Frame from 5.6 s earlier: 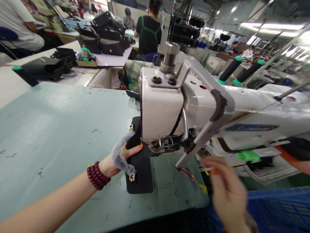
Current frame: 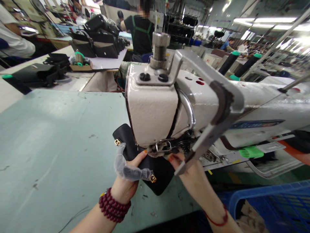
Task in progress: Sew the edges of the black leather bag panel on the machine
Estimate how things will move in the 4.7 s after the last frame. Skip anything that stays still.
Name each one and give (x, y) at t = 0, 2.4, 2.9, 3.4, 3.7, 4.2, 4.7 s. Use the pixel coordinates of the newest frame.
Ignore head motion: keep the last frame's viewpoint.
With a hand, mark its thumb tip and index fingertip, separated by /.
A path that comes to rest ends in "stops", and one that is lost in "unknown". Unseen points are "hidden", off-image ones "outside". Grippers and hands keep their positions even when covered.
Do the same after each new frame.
black leather bag panel with wrapped handle: (143, 162) (144, 165) (144, 165) (135, 159) stops

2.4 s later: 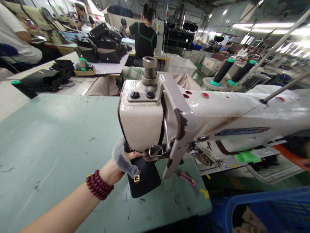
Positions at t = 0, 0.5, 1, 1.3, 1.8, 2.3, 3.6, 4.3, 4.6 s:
black leather bag panel with wrapped handle: (140, 168) (140, 168) (132, 162) (130, 160) (131, 161) (131, 162) (128, 155) (125, 149) (125, 148)
left hand: (144, 152)/(142, 138) (146, 152)/(142, 140) (136, 147)/(138, 142) (118, 171)/(127, 161) (141, 178)/(134, 196) (143, 179)/(142, 184) unknown

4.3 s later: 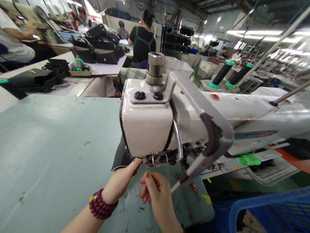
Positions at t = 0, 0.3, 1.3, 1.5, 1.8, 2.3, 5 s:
black leather bag panel with wrapped handle: (123, 154) (124, 153) (120, 168) (119, 171) (119, 170) (114, 176) (119, 162)
right hand: (146, 171)/(140, 183) (144, 185)/(137, 197) (156, 177)/(155, 194) (158, 173)/(156, 182) (148, 170)/(149, 183) (146, 167)/(145, 181) (146, 162)/(140, 173)

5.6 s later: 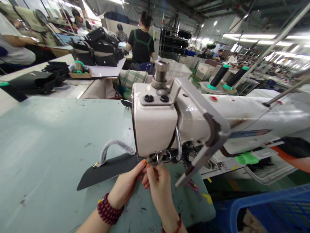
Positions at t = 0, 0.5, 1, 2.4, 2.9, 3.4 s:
black leather bag panel with wrapped handle: (111, 170) (104, 171) (101, 178) (115, 201) (117, 203) (138, 213)
left hand: (145, 160)/(145, 180) (143, 164)/(143, 173) (143, 160)/(146, 169) (138, 165)/(139, 154) unknown
right hand: (149, 163)/(145, 176) (151, 173)/(145, 184) (150, 178)/(144, 189) (145, 167)/(138, 179) (141, 165)/(142, 181) (146, 166)/(144, 177)

